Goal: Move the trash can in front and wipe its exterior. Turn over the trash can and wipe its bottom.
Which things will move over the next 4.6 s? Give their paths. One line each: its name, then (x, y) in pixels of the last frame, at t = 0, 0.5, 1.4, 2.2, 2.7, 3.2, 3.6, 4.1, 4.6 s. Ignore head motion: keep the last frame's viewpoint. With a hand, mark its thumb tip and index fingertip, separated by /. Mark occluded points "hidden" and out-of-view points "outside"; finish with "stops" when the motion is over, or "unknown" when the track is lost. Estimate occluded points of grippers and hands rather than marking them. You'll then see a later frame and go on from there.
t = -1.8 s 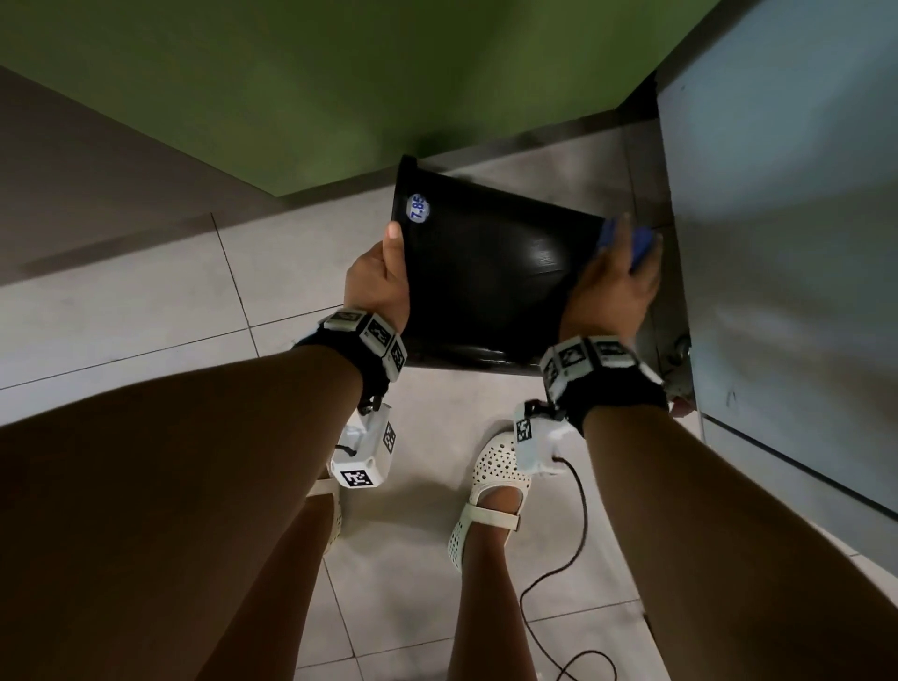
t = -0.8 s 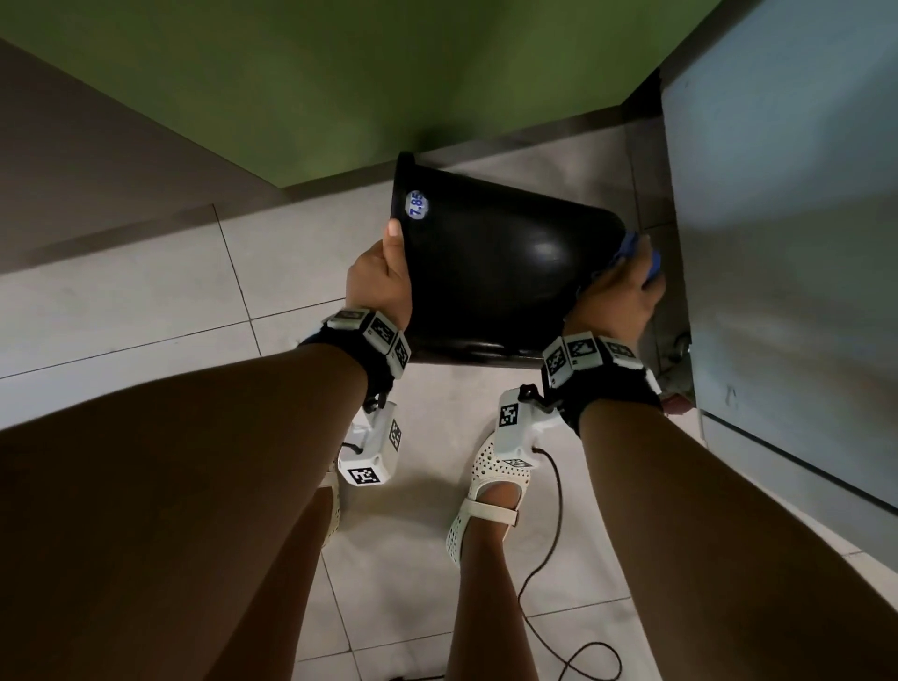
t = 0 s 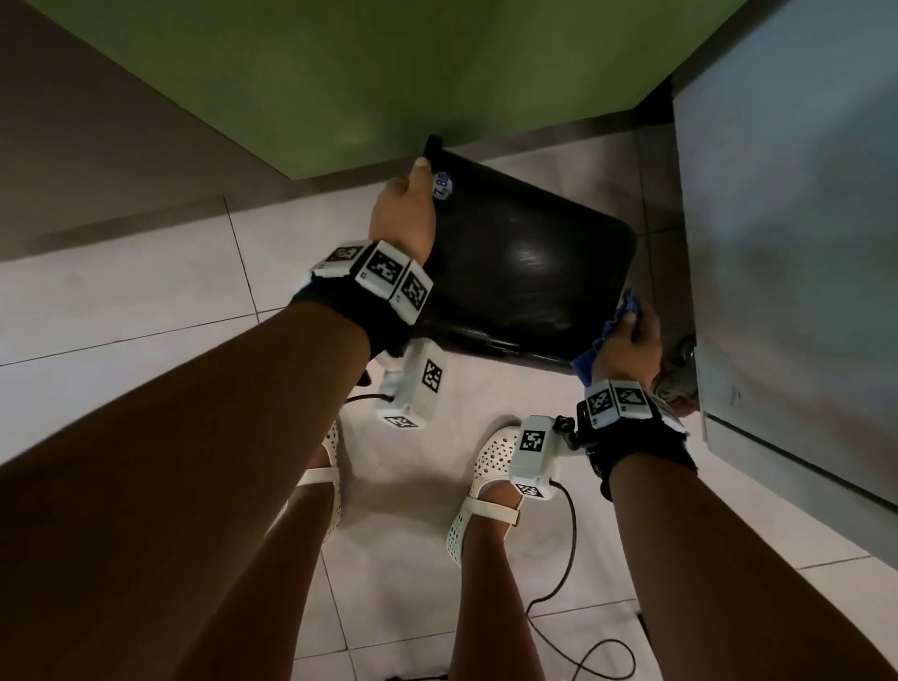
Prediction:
black plastic trash can: (519, 263) (505, 292) (513, 294) (511, 292) (469, 290) (494, 294) (511, 272) (483, 280) (498, 273)
blue cleaning cloth: (608, 334) (600, 368) (550, 280) (571, 280) (599, 382) (643, 338) (584, 360) (534, 411) (572, 388)
left hand: (408, 167)/(427, 184) (388, 203)/(408, 265) (405, 206)/(423, 261) (403, 199)/(426, 254) (337, 187)/(371, 235) (342, 245)/(362, 276) (374, 264)/(398, 265) (372, 327)/(380, 321) (413, 318)/(422, 320)
right hand: (635, 313)/(635, 298) (631, 338)/(633, 314) (513, 285)/(524, 253) (530, 303)/(547, 246) (618, 343)/(598, 324) (660, 306)/(637, 303) (603, 304)/(608, 286) (551, 357)/(539, 331) (560, 318)/(553, 307)

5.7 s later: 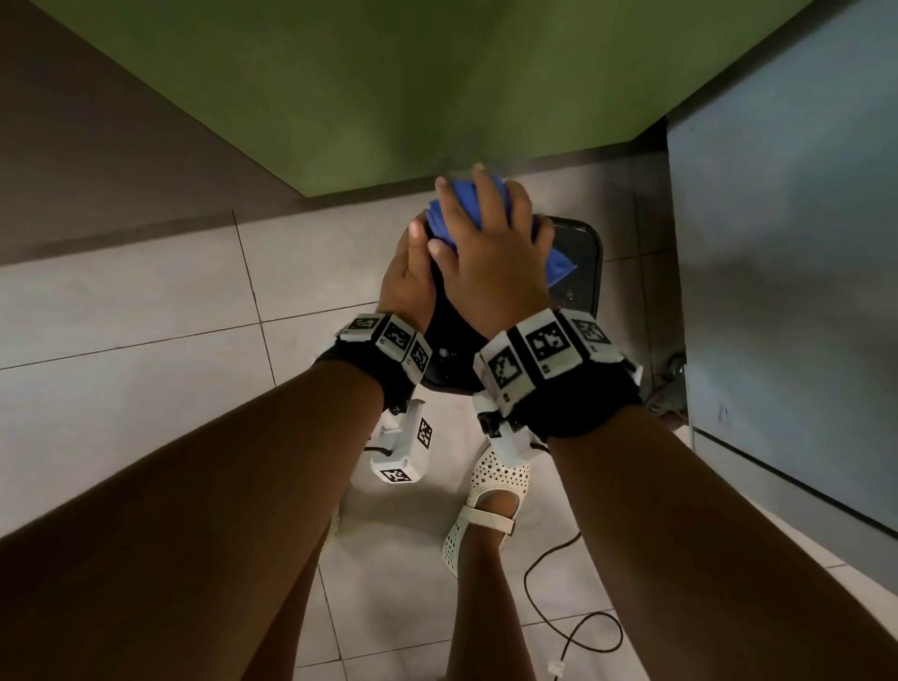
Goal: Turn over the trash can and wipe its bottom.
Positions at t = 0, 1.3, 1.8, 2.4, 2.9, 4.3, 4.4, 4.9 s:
black plastic trash can: (502, 302) (510, 301) (491, 309) (499, 310) (493, 311) (464, 309) (460, 308) (476, 298)
blue cleaning cloth: (484, 218) (586, 230) (487, 210) (539, 238) (537, 245) (477, 195) (485, 195) (560, 268)
left hand: (410, 224)/(439, 218) (410, 231)/(425, 215) (444, 227)/(451, 213) (443, 225)/(447, 212) (446, 226)/(453, 201) (444, 208)/(441, 211) (445, 210)/(442, 213) (423, 211)/(427, 217)
right hand: (441, 232)/(443, 172) (558, 257)/(588, 190) (462, 229)/(461, 164) (515, 225)/(547, 170) (490, 225)/(510, 183) (470, 204)/(474, 157) (482, 205)/(501, 157) (552, 282)/(571, 239)

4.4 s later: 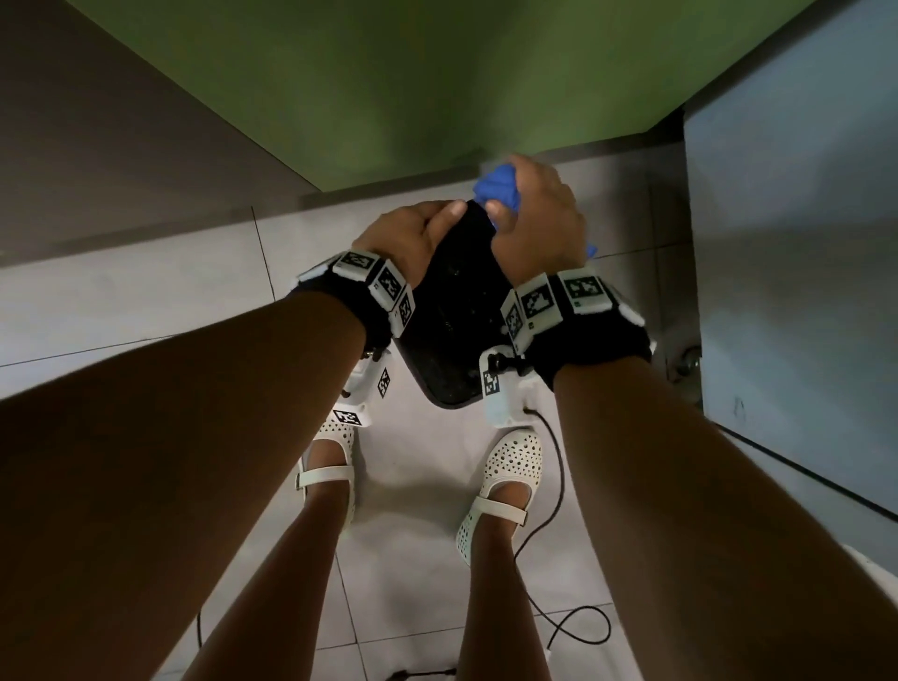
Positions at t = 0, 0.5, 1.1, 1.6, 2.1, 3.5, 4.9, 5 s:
black plastic trash can: (474, 300) (490, 290) (511, 285) (511, 290) (517, 286) (512, 283) (514, 300) (511, 302)
blue cleaning cloth: (500, 188) (574, 260) (556, 191) (541, 211) (571, 329) (548, 308) (511, 192) (506, 191)
left hand: (460, 203)/(457, 206) (438, 204)/(442, 211) (438, 186)/(443, 186) (428, 191)/(453, 198) (428, 190)/(459, 196) (425, 190)/(457, 197) (442, 234)/(441, 240) (469, 216)/(463, 209)
right hand: (496, 198)/(515, 150) (566, 274)/(585, 231) (551, 200)/(552, 152) (488, 209)/(497, 153) (527, 335)/(554, 276) (504, 322)/(520, 277) (480, 204)/(487, 167) (466, 199)/(473, 159)

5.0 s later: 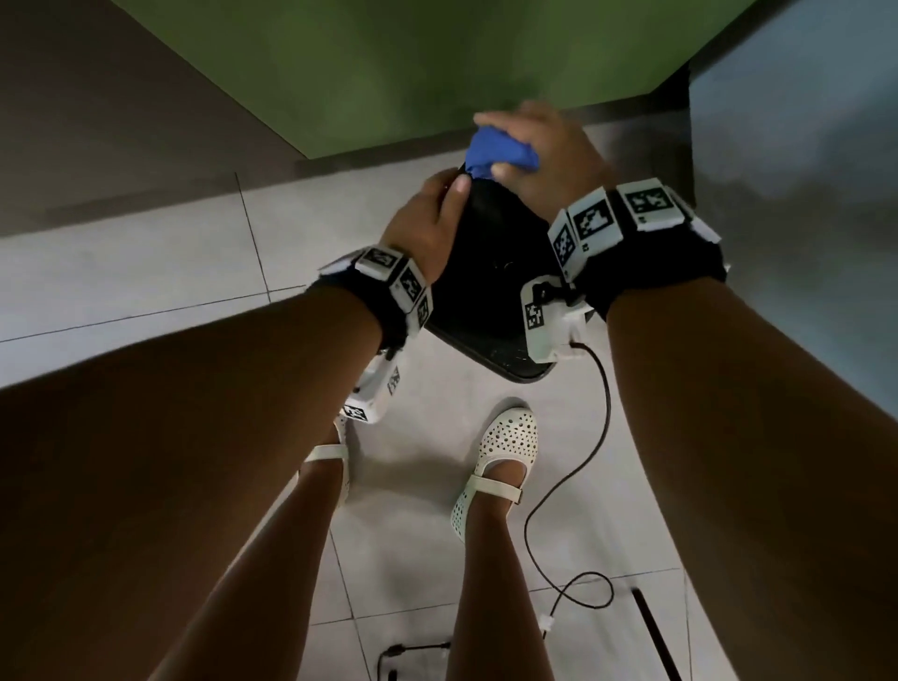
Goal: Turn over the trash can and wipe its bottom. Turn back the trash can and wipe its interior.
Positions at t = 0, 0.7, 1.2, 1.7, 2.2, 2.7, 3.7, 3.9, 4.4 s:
black plastic trash can: (505, 272) (513, 265) (518, 264) (513, 263) (525, 263) (518, 265) (523, 307) (534, 305) (536, 253)
blue cleaning cloth: (500, 152) (566, 290) (557, 233) (562, 218) (653, 230) (601, 348) (617, 392) (626, 370) (616, 322)
left hand: (461, 180)/(456, 175) (455, 184)/(462, 173) (457, 186)/(463, 170) (458, 187)/(462, 172) (458, 188)/(462, 173) (451, 138)/(455, 208) (519, 260)/(471, 300) (490, 380)/(453, 295) (434, 370)/(414, 325)
right hand: (457, 158)/(465, 120) (523, 308)/(526, 267) (526, 257)/(520, 209) (531, 252)/(532, 208) (661, 222)/(651, 216) (605, 303)/(607, 296) (635, 298)/(602, 325) (643, 327)/(613, 330) unknown

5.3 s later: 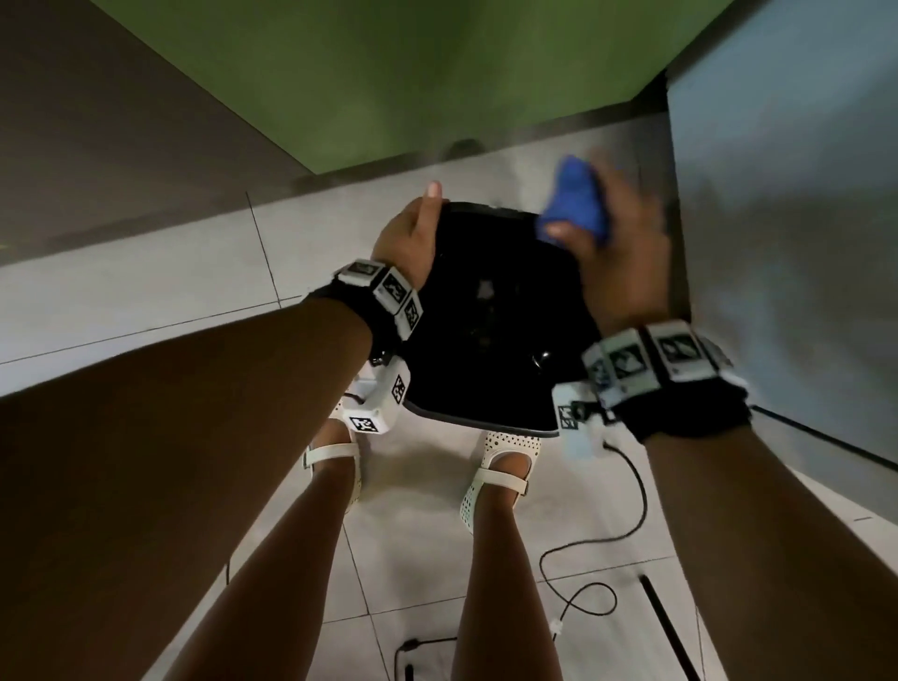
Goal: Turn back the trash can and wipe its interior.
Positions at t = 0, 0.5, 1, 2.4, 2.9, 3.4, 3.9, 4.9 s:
blue cleaning cloth: (575, 204) (480, 207) (565, 224) (519, 189) (504, 203) (489, 215) (570, 234) (512, 201)
left hand: (433, 182)/(448, 204) (426, 193)/(441, 205) (428, 195)/(437, 229) (456, 226)/(456, 235) (425, 266)/(425, 269) (446, 200)/(447, 236) (440, 196)/(436, 236) (460, 220)/(454, 234)
right hand: (575, 206)/(594, 180) (446, 239)/(453, 188) (547, 247)/(569, 195) (505, 186)/(523, 143) (490, 203)/(502, 147) (479, 220)/(479, 187) (563, 231)/(569, 206) (504, 211)/(500, 171)

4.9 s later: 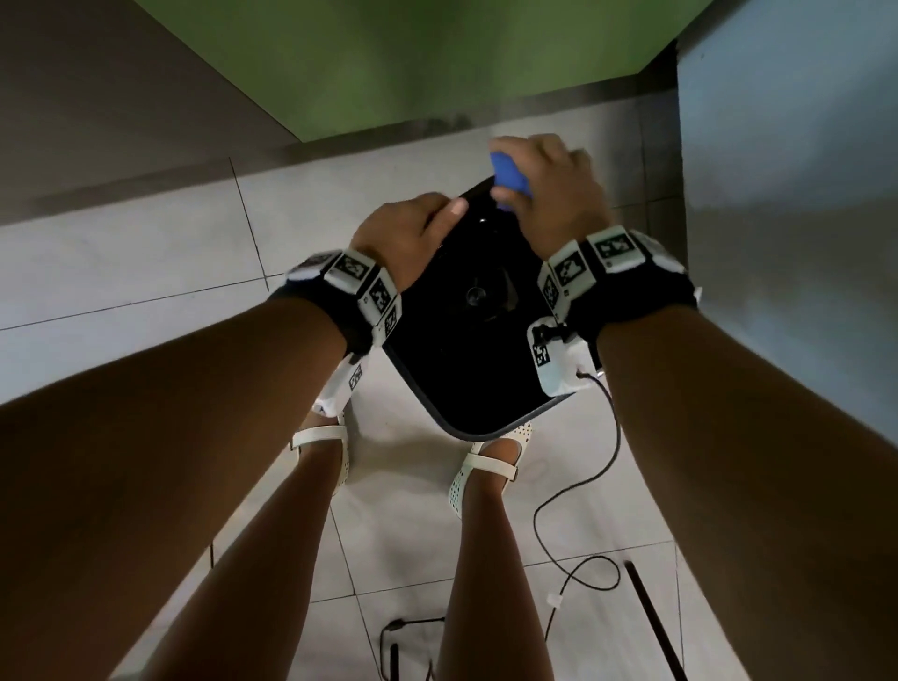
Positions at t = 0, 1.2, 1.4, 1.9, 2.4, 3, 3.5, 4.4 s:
black plastic trash can: (491, 309) (492, 303) (506, 295) (478, 302) (473, 305) (486, 299) (505, 296) (490, 300)
blue cleaning cloth: (509, 175) (487, 160) (548, 197) (498, 193) (510, 186) (464, 154) (555, 198) (552, 202)
left hand: (454, 194)/(448, 210) (447, 191)/(456, 187) (441, 190)/(449, 192) (433, 165)/(436, 165) (436, 189)/(441, 206) (445, 188)/(441, 194) (454, 198)/(455, 198) (415, 173)/(417, 189)
right hand: (500, 185)/(498, 143) (481, 176)/(485, 118) (531, 207)/(560, 153) (472, 202)/(469, 161) (501, 208)/(509, 153) (455, 175)/(443, 125) (540, 213)/(563, 157) (526, 220)/(553, 166)

